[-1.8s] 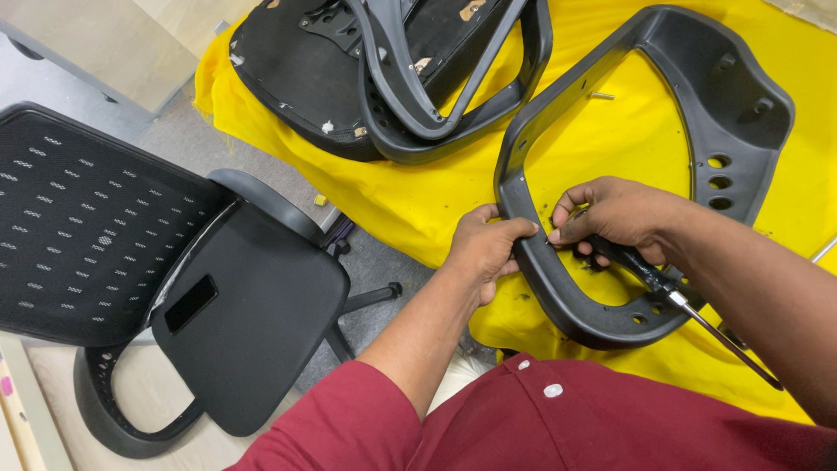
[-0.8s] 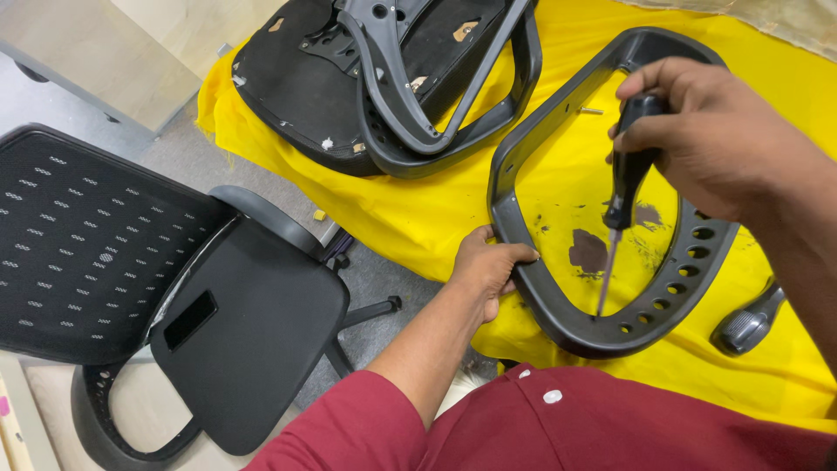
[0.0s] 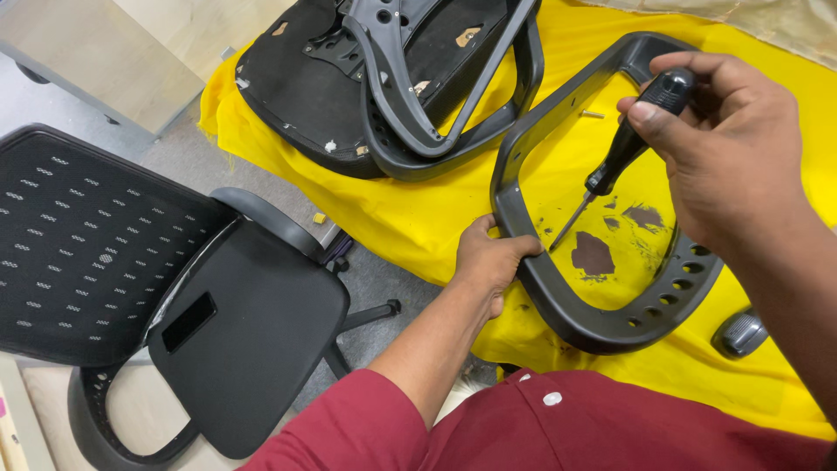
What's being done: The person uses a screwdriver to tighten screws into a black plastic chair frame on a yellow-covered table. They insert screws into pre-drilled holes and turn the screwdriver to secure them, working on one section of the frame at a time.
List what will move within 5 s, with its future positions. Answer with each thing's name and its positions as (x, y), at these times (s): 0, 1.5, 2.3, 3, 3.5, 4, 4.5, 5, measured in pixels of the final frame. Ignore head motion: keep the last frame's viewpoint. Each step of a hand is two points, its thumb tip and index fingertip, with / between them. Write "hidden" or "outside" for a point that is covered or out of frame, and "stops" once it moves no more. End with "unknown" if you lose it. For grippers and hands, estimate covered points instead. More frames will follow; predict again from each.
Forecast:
black plastic chair armrest frame: (617, 194) (652, 167) (664, 164) (664, 162) (664, 159) (681, 160) stops
black-handled screwdriver: (612, 166) (645, 164) (634, 159) (609, 154) (607, 150) (602, 162) (605, 160) (615, 162)
left hand: (536, 247)/(508, 221) (546, 231)/(525, 201) (546, 232)/(528, 203) (547, 231)/(528, 202) (546, 229)/(526, 200) (601, 212)/(587, 179) (610, 211)/(603, 145) (595, 194)/(608, 125)
right hand: (633, 110)/(649, 69) (691, 108)/(718, 59) (658, 123)/(711, 50) (663, 107)/(666, 84) (655, 100)/(657, 83) (603, 141)/(649, 112) (638, 124)/(655, 90) (661, 122)/(648, 97)

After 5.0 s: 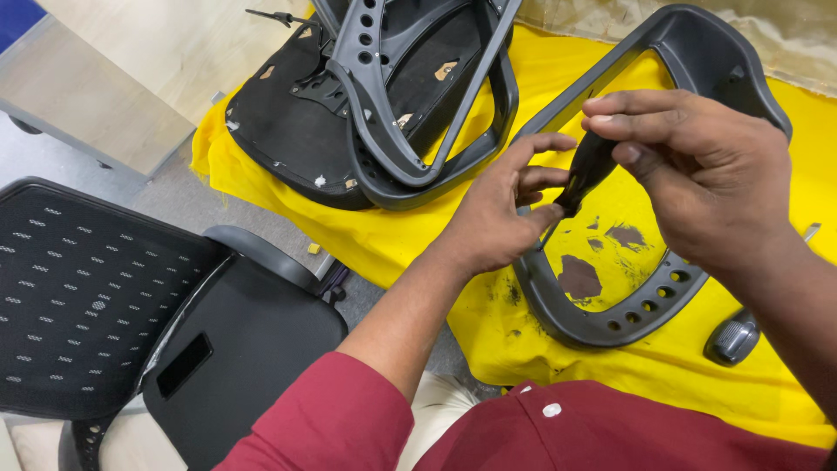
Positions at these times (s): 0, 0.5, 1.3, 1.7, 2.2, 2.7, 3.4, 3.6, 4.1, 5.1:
black-handled screwdriver: (579, 183) (573, 182) (573, 180) (566, 184) (565, 180) (576, 181) (564, 184) (569, 177) (556, 186) (568, 175)
left hand: (566, 214)/(571, 150) (570, 214)/(574, 141) (568, 217)/(557, 172) (578, 236)/(549, 187) (560, 202)/(565, 172) (523, 240)/(480, 220) (527, 246)/(525, 243) (527, 245)/(523, 241) (528, 246)/(521, 239) (520, 244)/(514, 236)
right hand: (615, 146)/(600, 125) (601, 166)/(581, 133) (586, 160)/(605, 132) (597, 157)/(595, 128) (578, 157)/(590, 129) (599, 150)/(607, 118) (584, 169)/(580, 137) (587, 146)/(597, 118) (564, 175)/(559, 126) (563, 150)/(597, 95)

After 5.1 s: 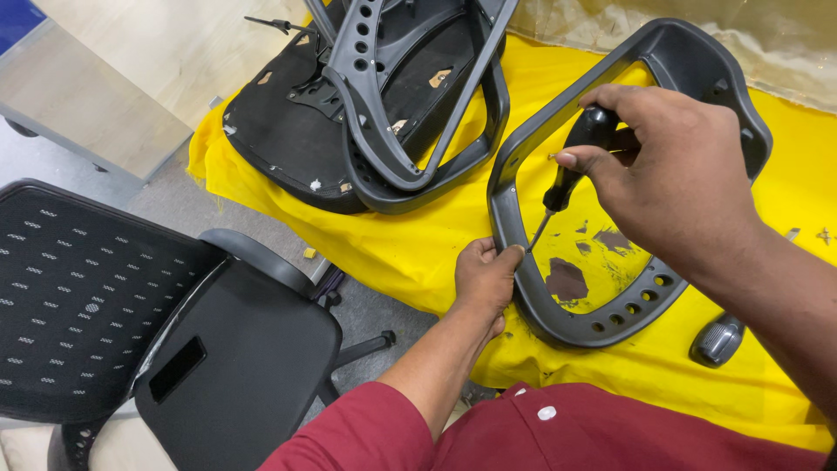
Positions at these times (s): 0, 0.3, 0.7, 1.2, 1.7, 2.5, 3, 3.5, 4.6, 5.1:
black plastic chair armrest frame: (621, 183) (619, 184) (624, 182) (637, 181) (645, 178) (641, 181) (638, 181) stops
black-handled screwdriver: (566, 178) (567, 181) (573, 183) (592, 146) (594, 143) (555, 134) (555, 135) (570, 142) (557, 136) (558, 129)
left hand: (519, 247)/(512, 240) (518, 247)/(512, 239) (520, 245)/(516, 237) (513, 200)/(496, 197) (522, 190)/(515, 191) (522, 199)/(523, 191) (522, 199)/(519, 195) (525, 200)/(518, 194) (522, 197)/(514, 192) (519, 199)/(509, 190)
right hand: (562, 154)/(594, 101) (560, 158)/(597, 108) (565, 180)/(607, 125) (598, 135)/(647, 95) (598, 140)/(636, 97) (572, 128)/(565, 85) (557, 130)/(571, 86) (564, 125)/(579, 87) (581, 124)/(590, 97) (585, 111)/(600, 85)

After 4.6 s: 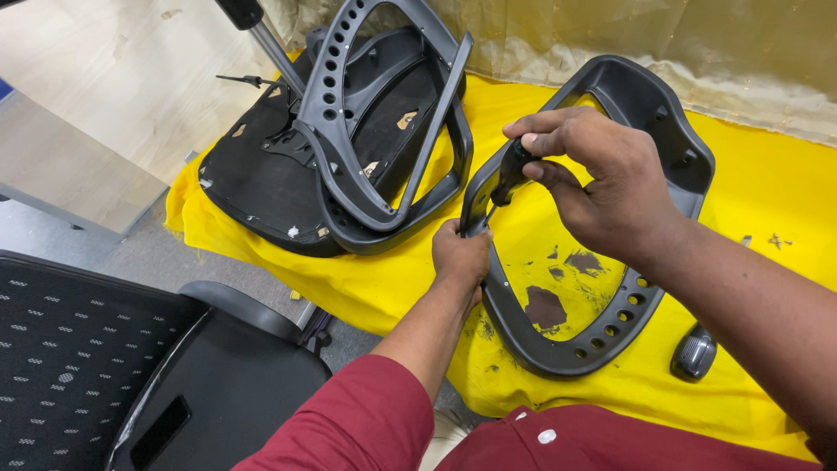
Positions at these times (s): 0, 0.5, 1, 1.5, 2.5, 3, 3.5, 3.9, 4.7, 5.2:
black-handled screwdriver: (507, 181) (506, 175) (508, 179) (503, 181) (502, 180) (501, 174) (495, 183) stops
right hand: (529, 168)/(532, 144) (530, 157)/(539, 135) (519, 162)/(531, 138) (520, 164)/(511, 131) (516, 155)/(519, 139) (517, 166)/(509, 126) (492, 177)/(514, 147) (512, 162)/(507, 133) (508, 161)/(511, 135) (488, 185)/(510, 152)

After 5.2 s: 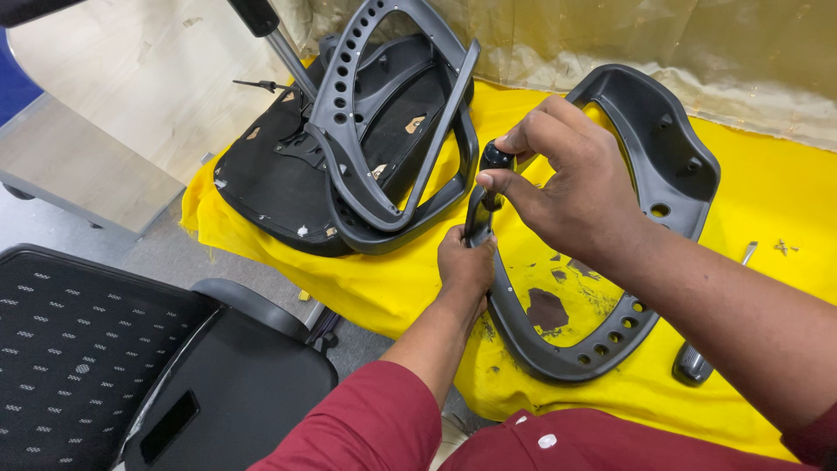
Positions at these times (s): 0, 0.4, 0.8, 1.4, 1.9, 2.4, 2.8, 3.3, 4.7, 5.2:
black plastic chair armrest frame: (591, 222) (590, 223) (590, 224) (590, 224) (591, 223) (590, 223) (589, 223) (590, 223) (574, 223) (574, 223)
black-handled screwdriver: (493, 182) (492, 181) (489, 183) (490, 177) (502, 178) (502, 180) (505, 172) (495, 179) (644, 233) (635, 232)
left hand: (495, 237)/(484, 232) (494, 239)/(484, 232) (495, 239)/(484, 229) (494, 239)/(484, 233) (494, 238)/(483, 233) (492, 237)/(482, 228) (492, 237)/(482, 231) (493, 239)/(482, 232) (640, 255)/(615, 266) (630, 259)/(606, 264)
right hand: (492, 184)/(512, 153) (506, 166)/(501, 136) (496, 191)/(499, 150) (496, 191)/(501, 139) (504, 184)/(518, 136) (506, 186)/(524, 143) (505, 183)/(523, 131) (493, 191)/(508, 144) (765, 225)/(767, 218) (777, 249)/(773, 238)

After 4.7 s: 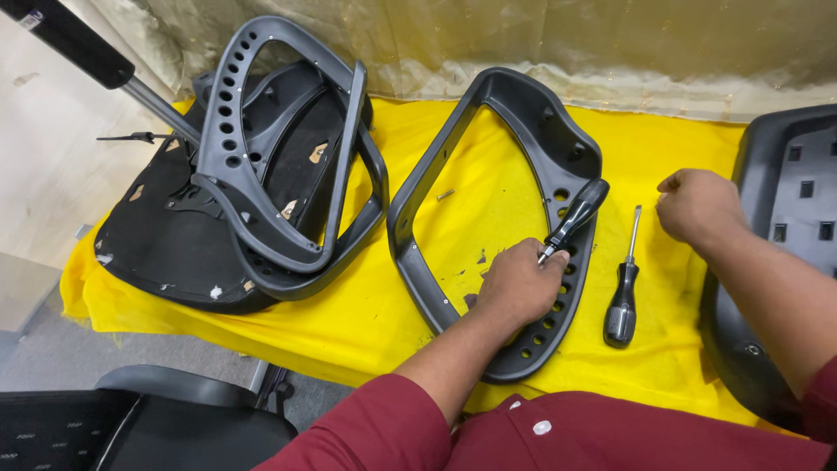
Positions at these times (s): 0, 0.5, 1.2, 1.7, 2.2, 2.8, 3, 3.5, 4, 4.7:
black-handled screwdriver: (562, 233) (554, 234) (478, 254) (422, 256) (386, 290) (345, 259) (342, 279) (372, 325) (380, 299) (376, 305)
small silver screw: hidden (668, 208) (580, 229) (499, 249) (477, 300) (442, 318) (439, 332) (446, 333) (453, 303) (452, 332)
left hand: (564, 256)/(544, 268) (555, 262)/(536, 269) (484, 284)/(471, 290) (436, 288)/(431, 302) (437, 323)/(406, 337) (396, 284)/(376, 289) (394, 298)/(370, 306) (427, 341)/(403, 350) (434, 331)/(423, 329) (432, 328)/(412, 326)
right hand: (663, 196)/(664, 189) (678, 214)/(673, 204) (678, 193)/(678, 192) (509, 234)/(504, 232) (481, 300)/(477, 298) (445, 317)/(445, 315) (445, 332)/(443, 331) (451, 333)/(452, 332) (458, 303)/(458, 299) (452, 331)/(456, 334)

